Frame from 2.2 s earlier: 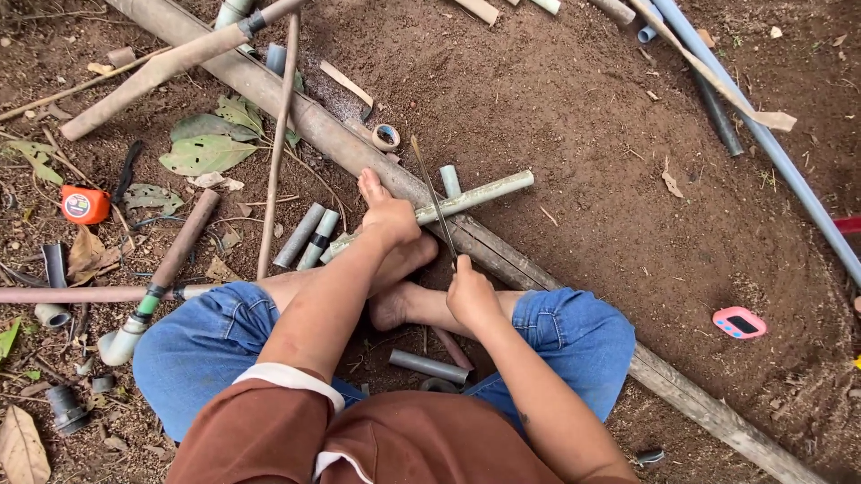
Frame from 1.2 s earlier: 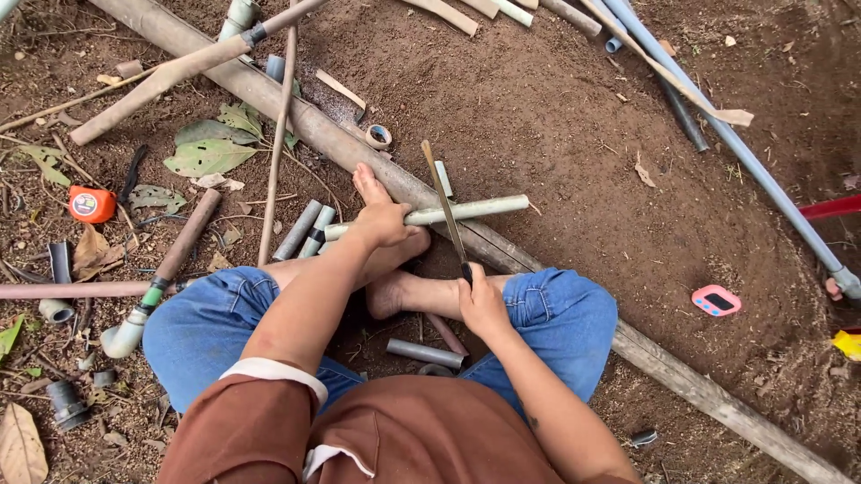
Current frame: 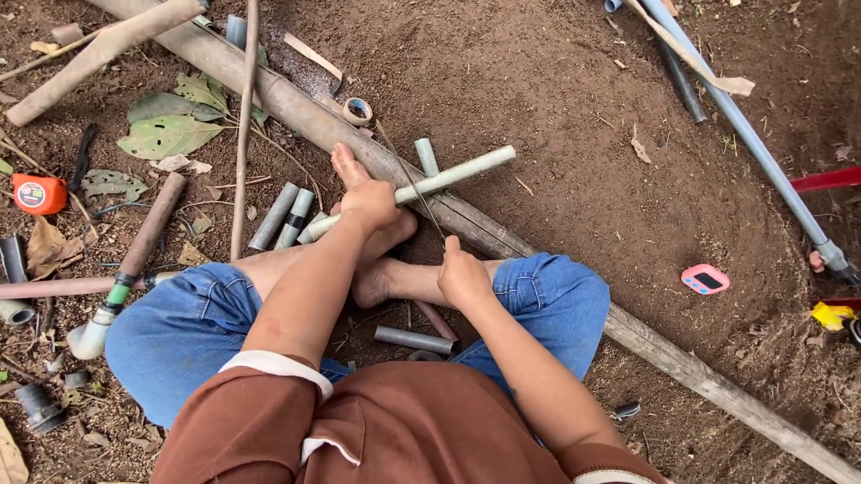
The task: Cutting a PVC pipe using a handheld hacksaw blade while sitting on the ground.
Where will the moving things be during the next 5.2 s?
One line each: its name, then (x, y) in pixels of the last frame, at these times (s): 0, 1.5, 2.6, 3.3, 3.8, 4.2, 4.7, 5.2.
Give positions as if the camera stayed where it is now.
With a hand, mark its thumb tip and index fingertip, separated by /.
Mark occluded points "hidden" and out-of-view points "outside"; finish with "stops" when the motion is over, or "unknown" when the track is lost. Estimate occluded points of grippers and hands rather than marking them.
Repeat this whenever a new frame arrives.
pale green PVC pipe: (410, 192) (414, 192) (422, 210) (413, 197) stops
hacksaw blade with black handle: (413, 184) (403, 159) (411, 181) (411, 174) (399, 161) (409, 171) (416, 186) (416, 191)
left hand: (399, 207)/(361, 175) (396, 207)/(371, 186) (400, 217)/(382, 195) (389, 199)/(362, 170) (386, 196)/(345, 156) (385, 184)/(344, 151) (385, 187)/(345, 153) (388, 203)/(359, 170)
right hand: (448, 256)/(452, 251) (436, 232)/(439, 220) (440, 245)/(443, 235) (439, 238)/(442, 230) (430, 228)/(429, 212) (439, 238)/(439, 227) (443, 252)/(446, 245) (445, 260)/(448, 250)

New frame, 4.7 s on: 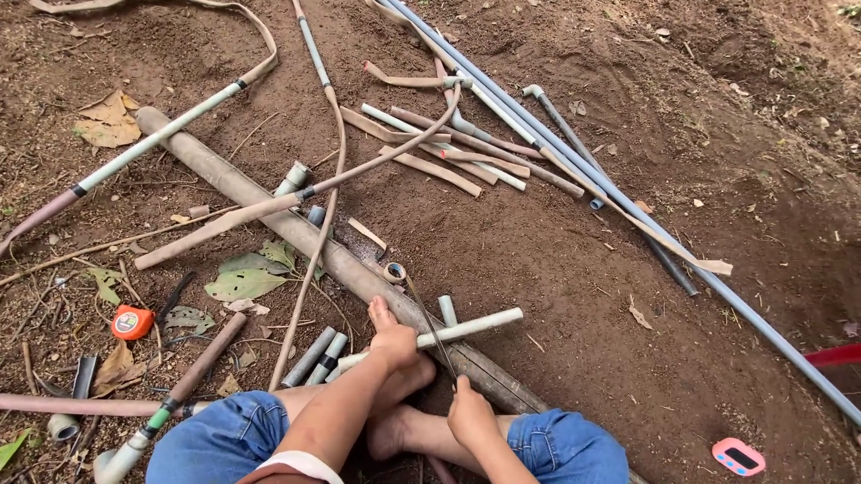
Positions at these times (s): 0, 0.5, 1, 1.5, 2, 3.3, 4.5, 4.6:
hacksaw blade with black handle: (433, 332) (433, 337) (437, 345) (424, 327) (420, 311) (421, 311) (417, 310) (419, 300)
left hand: (406, 330)/(376, 303) (407, 345)/(386, 317) (402, 350)/(387, 326) (416, 364)/(381, 319) (412, 342)/(372, 307) (399, 332)/(381, 305) outside (487, 379)/(487, 363)
right hand: (458, 396)/(460, 390) (459, 404)/(463, 395) (463, 418)/(467, 409) (449, 384)/(451, 372) (443, 372)/(446, 359) (446, 368)/(448, 362) (443, 372)/(447, 365) (445, 371)/(450, 358)

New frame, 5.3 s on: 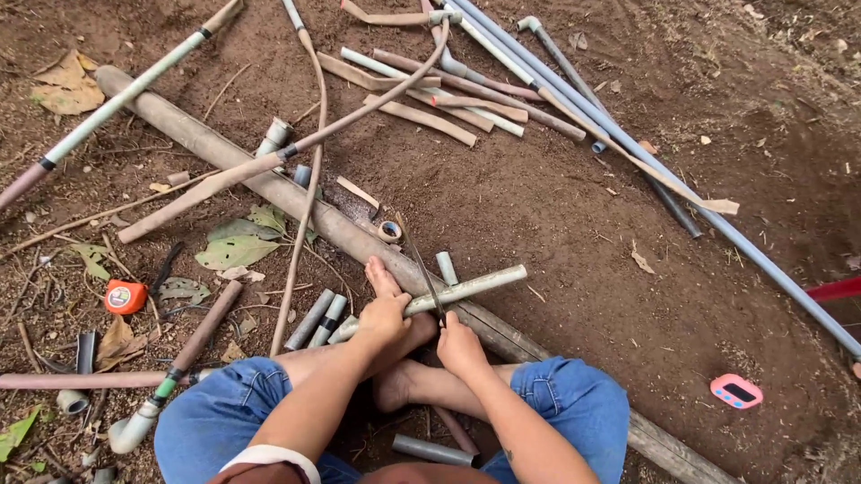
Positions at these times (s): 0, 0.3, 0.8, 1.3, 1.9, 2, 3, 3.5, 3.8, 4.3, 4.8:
hacksaw blade with black handle: (424, 270) (436, 258) (423, 277) (429, 283) (432, 285) (428, 283) (442, 320) (441, 320) (446, 331) (429, 296) (419, 278)
left hand: (411, 320)/(408, 299) (413, 306)/(384, 268) (407, 310)/(374, 265) (412, 305)/(373, 263) (408, 303)/(369, 262) (406, 311)/(374, 267) (400, 312)/(379, 282) (400, 313)/(374, 273) (400, 310)/(381, 283) stops
right hand: (447, 330)/(449, 323) (449, 319)/(447, 317) (449, 337)/(453, 328) (453, 348)/(456, 341) (461, 355)/(466, 345) (458, 348)/(463, 340) (472, 388)/(470, 383) (469, 392)/(468, 389) (471, 400)/(470, 392) (455, 364)/(456, 362) (447, 344)/(448, 340)

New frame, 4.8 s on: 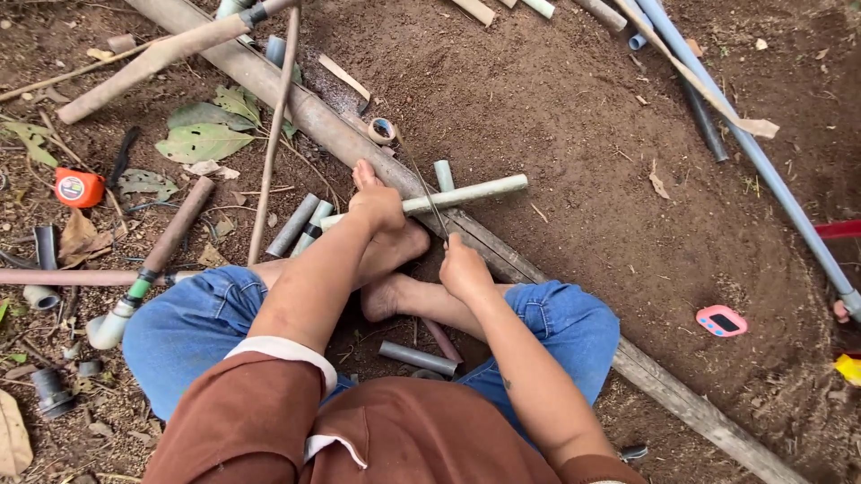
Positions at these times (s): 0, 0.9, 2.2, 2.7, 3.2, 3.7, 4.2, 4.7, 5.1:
hacksaw blade with black handle: (424, 186) (439, 224) (437, 208) (443, 221) (432, 193) (422, 171) (422, 175) (431, 201) (434, 202)
right hand: (450, 259)/(450, 255) (459, 295)/(461, 289) (461, 280)/(460, 277) (464, 291)/(464, 287) (455, 266)/(455, 263) (448, 239)/(447, 237) (450, 244)/(451, 237) (456, 271)/(456, 266) (454, 274)/(457, 270)

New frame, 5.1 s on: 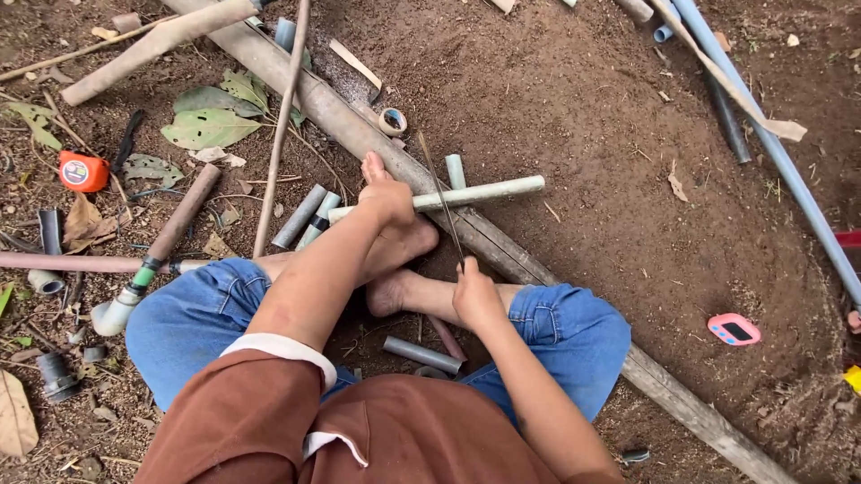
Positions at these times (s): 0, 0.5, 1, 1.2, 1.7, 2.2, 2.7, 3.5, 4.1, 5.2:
pale green PVC pipe: (436, 200) (431, 192) (437, 195) (434, 201) (443, 213) (432, 225) (421, 227) (416, 212) (435, 204) (424, 195)
hacksaw blade with black handle: (443, 202) (436, 190) (436, 211) (439, 214) (452, 248) (428, 235) (438, 220) (499, 211) (494, 211) (440, 177)
left hand: (414, 215)/(383, 173) (402, 218)/(377, 174) (405, 215)/(386, 169) (413, 221)/(394, 202) (416, 230)/(399, 213) (416, 238)/(402, 218) (401, 241)/(393, 216) (393, 227)/(389, 204) (425, 225)/(409, 204) (418, 214)/(402, 201)
right hand: (460, 276)/(464, 272) (460, 264)/(460, 260) (458, 277)/(457, 271) (458, 279)/(458, 274) (460, 308)/(465, 299) (448, 294)/(460, 288) (449, 291)/(459, 280) (484, 286)/(486, 278) (486, 286)/(487, 274) (459, 251)/(460, 236)

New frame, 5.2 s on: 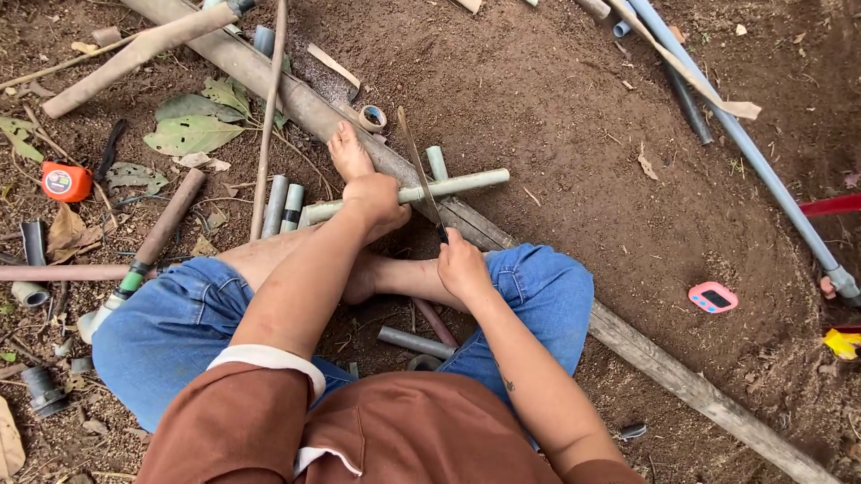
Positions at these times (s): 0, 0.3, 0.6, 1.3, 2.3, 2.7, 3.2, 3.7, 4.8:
pale green PVC pipe: (408, 195) (409, 198) (412, 198) (409, 190) (414, 194) (411, 192) (410, 189) (419, 191) (425, 195)
hacksaw blade with black handle: (422, 176) (411, 164) (415, 166) (420, 177) (411, 154) (430, 198) (425, 186) (417, 155) (425, 162)
left hand: (403, 213)/(386, 202) (393, 214)/(385, 203) (363, 142)/(348, 138) (386, 173)/(363, 142) (387, 153)/(346, 115) (377, 162)/(345, 121) (391, 194)/(363, 163) (380, 144)/(349, 118) (401, 217)/(395, 201)
right hand: (446, 247)/(447, 233) (440, 232)/(444, 224) (440, 235)/(444, 230) (447, 255)/(450, 242) (438, 227)/(444, 208) (457, 274)/(459, 265) (453, 267)/(457, 250) (444, 231)/(448, 213) (453, 240)/(456, 223)

